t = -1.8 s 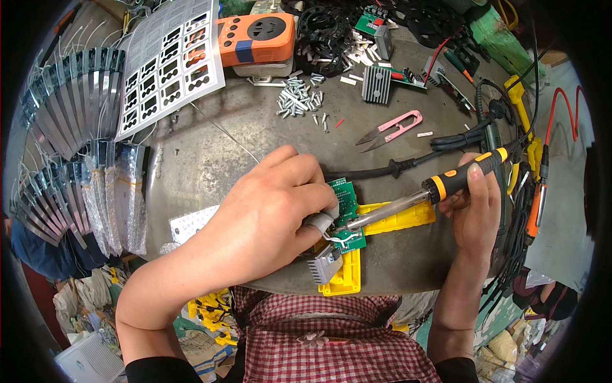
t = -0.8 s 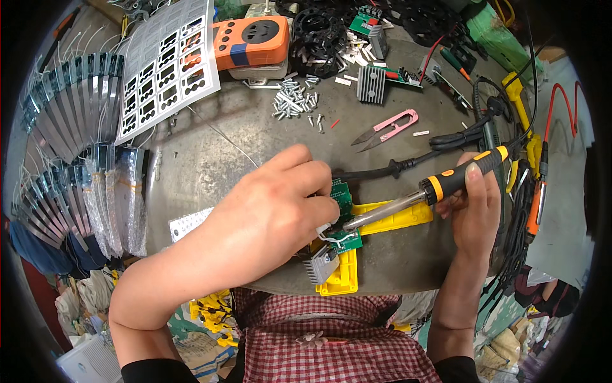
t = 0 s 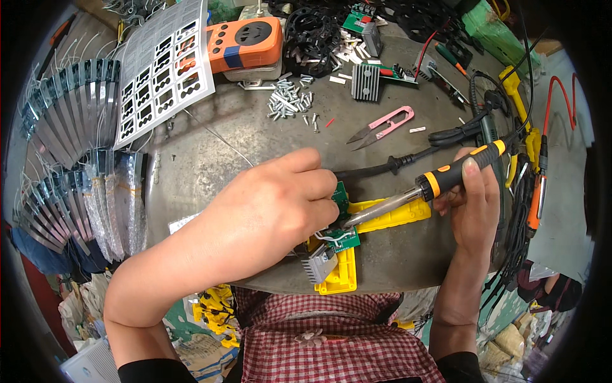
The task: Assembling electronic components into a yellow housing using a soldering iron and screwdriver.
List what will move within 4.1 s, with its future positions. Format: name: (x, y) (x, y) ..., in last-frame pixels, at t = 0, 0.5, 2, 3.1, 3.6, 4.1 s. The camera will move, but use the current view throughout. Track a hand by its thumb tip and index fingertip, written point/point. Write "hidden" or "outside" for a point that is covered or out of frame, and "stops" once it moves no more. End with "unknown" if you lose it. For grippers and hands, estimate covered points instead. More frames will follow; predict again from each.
black and yellow soldering iron: (434, 183) (449, 180) (444, 175) stops
thin solder wire: (231, 146) (234, 147) (233, 147) hidden (212, 153) hidden
left hand: (301, 230)/(317, 216) (300, 228)/(318, 217) (276, 232)/(287, 215) unknown
right hand: (469, 160)/(457, 158) (484, 157)/(467, 155) (473, 147)/(458, 153) (467, 146)/(454, 159) stops

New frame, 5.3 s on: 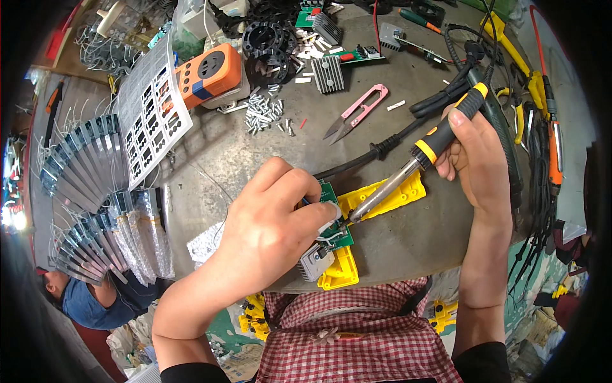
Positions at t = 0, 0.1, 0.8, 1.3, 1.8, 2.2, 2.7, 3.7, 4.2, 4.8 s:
black and yellow soldering iron: (427, 151) (427, 151) (438, 164) (451, 156) outside outside stops
green circuit board: (334, 216) (334, 216) (337, 219) (337, 215) (338, 225) (341, 230) (338, 221) (324, 217) (334, 214) (330, 235)
finned metal heat sink: (317, 261) (317, 261) (317, 261) (317, 261) (317, 261) (317, 261) (317, 261) (317, 261) (311, 274) (310, 290)
black power cord: (430, 105) (430, 105) (430, 105) (430, 105) (430, 105) (430, 105) (432, 102) (475, 138) stops
left hand: (302, 227)/(327, 211) (301, 226)/(327, 211) (308, 223)/(330, 212) (311, 220)/(330, 209) (318, 229)/(331, 218) (324, 231)/(337, 221) (314, 231)/(330, 217) (314, 226)/(324, 211) (296, 219)/(297, 201) (305, 220)/(302, 205)
right hand: (453, 109)/(441, 124) (452, 109)/(441, 124) (472, 125)/(459, 137) (488, 119)/(470, 126) outside (309, 2)/(318, 1) (434, 113)/(430, 97) (483, 162)/(496, 124) (335, 272)/(317, 247) (325, 306)/(317, 267)

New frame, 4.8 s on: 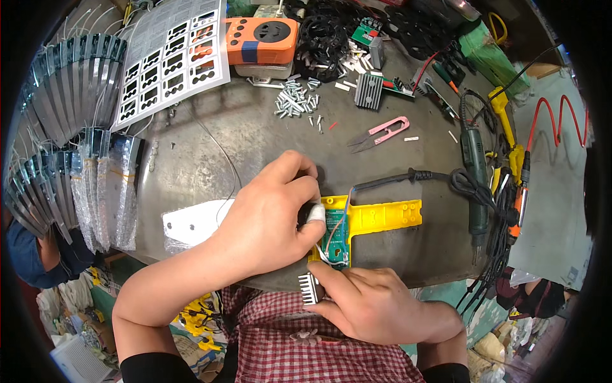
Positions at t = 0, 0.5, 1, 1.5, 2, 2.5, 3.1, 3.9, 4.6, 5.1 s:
green circuit board: (336, 236) (335, 233) (340, 234) (341, 224) (346, 222) (346, 217) (341, 218) (345, 218) (338, 228) (340, 227)
yellow housing with metal blade: (348, 224) (349, 226) (354, 227) (353, 215) stops
finned metal heat sink: (310, 288) (324, 285) (324, 288) (324, 280) (336, 286) (335, 281) (332, 275) (338, 281) (315, 281) (320, 277)
left hand: (311, 217)/(311, 202) (291, 252)/(318, 226) (304, 254)/(322, 235) (299, 250)/(322, 229) (301, 248)/(324, 226) (301, 244)/(323, 225) (299, 251)/(319, 231) (304, 248)/(319, 232) (301, 246)/(325, 225) (304, 242)/(323, 220)
right hand: (315, 306)/(317, 265) (330, 308)/(326, 266) (333, 312)/(341, 272) (345, 301)/(337, 265) (350, 310)/(353, 273) (351, 310)/(341, 273) (350, 298)/(356, 259) (361, 301)/(352, 262) (352, 288)/(336, 266) (349, 284)/(337, 257)

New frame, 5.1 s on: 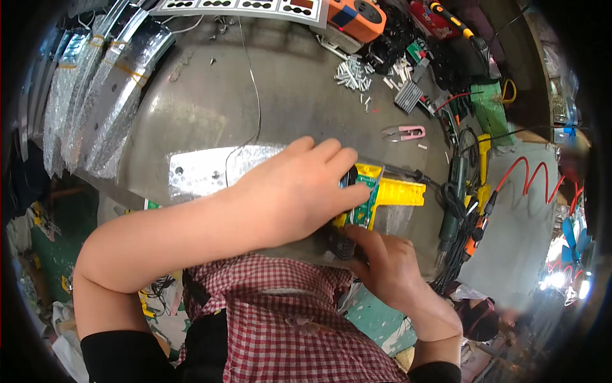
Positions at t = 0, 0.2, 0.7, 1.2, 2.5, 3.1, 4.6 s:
green circuit board: (363, 201) (361, 206) (361, 204) (356, 203) (351, 206) stops
yellow housing with metal blade: (377, 193) (375, 195) (373, 195) (369, 192) stops
dark green electric screwdriver: (454, 194) (454, 194) (454, 194) (454, 194) (451, 197) (505, 230) (489, 270)
left hand: (319, 210)/(348, 191) (326, 214)/(346, 200) (316, 216)/(347, 198) (297, 213)/(362, 162) (323, 184)/(352, 174) (321, 257)/(327, 226) (343, 239)/(412, 180)
right hand: (351, 259)/(350, 230) (356, 314)/(351, 279) (301, 303)/(306, 295) (364, 217)/(365, 189) (447, 228)/(461, 218) (492, 236)/(499, 216) (507, 286)/(529, 215)

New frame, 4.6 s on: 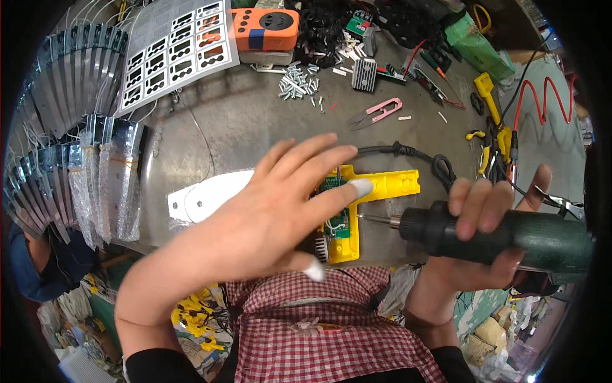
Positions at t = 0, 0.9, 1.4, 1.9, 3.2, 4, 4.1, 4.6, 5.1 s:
yellow housing with metal blade: (353, 191) (356, 193) (354, 193) (352, 193) (314, 138) (295, 115) stops
finned metal heat sink: (321, 249) (321, 249) (321, 249) (321, 249) (267, 110) (247, 100) (245, 99) stops
black power cord: (443, 170) (443, 170) (443, 170) (443, 170) (403, 124) (375, 123) (372, 124) (360, 130) (361, 127)
dark green electric screwdriver: (502, 239) (443, 233) (426, 235) (511, 166) hidden hidden hidden hidden hidden
left hand: (328, 243)/(370, 166) (305, 219)/(340, 195) (321, 209)/(337, 197) (298, 228)/(345, 194) (237, 173)/(246, 144) (207, 103)/(219, 96) (256, 138)/(244, 98) (295, 165)/(291, 91) (299, 168)/(288, 98)
right hand: (518, 264)/(537, 152) (441, 277)/(489, 132) (395, 280)/(458, 140) (525, 168)/(499, 130) (313, 34)/(304, 5) (286, 16)/(286, 7) (278, 11)/(278, 7) (271, 10)/(274, 10) (271, 11)/(274, 14)

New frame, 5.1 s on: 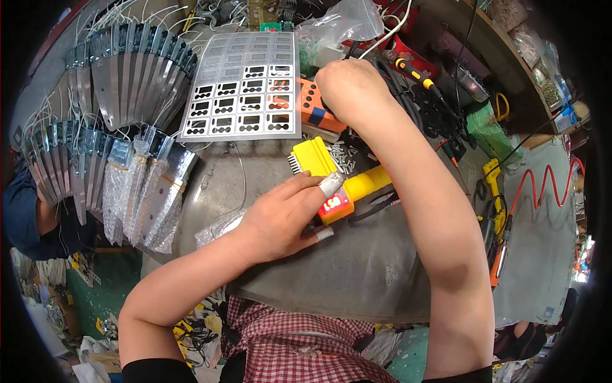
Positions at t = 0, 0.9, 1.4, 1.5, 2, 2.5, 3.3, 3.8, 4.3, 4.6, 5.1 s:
green circuit board: hidden hidden hidden hidden hidden hidden hidden (351, 283) (348, 298) (349, 293) (350, 285)
yellow housing with metal blade: (335, 193) (335, 195) (331, 192) (331, 192) (331, 192) (333, 194) (353, 236) (367, 277) (366, 279) (359, 281) (360, 281)
finned metal heat sink: (295, 164) (295, 164) (294, 165) (294, 165) (294, 165) (295, 166) (318, 256) (333, 315) stops
black power cord: (379, 203) (379, 205) (374, 202) (375, 202) (376, 201) (376, 201) (451, 255) (457, 273) (422, 283) (457, 277) (446, 272)
sheet of panel stickers: (244, 84) (244, 84) (241, 81) (209, 74) (208, 98) stops
left hand: (325, 232)/(334, 179) (322, 232)/(338, 187) (252, 140)/(228, 109) (234, 125)/(201, 80) (300, 228)/(304, 182) (306, 240)/(322, 191) (278, 254)/(287, 227) (330, 307)/(367, 247) (352, 290)/(374, 282) (345, 293)/(366, 282) (299, 295)/(340, 223)
right hand: (332, 90)/(333, 92) (330, 90)/(332, 93) (329, 89)/(331, 93) (331, 90)/(332, 94) (332, 90)/(334, 90) (329, 90)/(329, 91) (488, 239)/(499, 233) (418, 269)/(422, 255) (426, 290)/(419, 281) (407, 290)/(405, 273) (352, 272)/(353, 263)

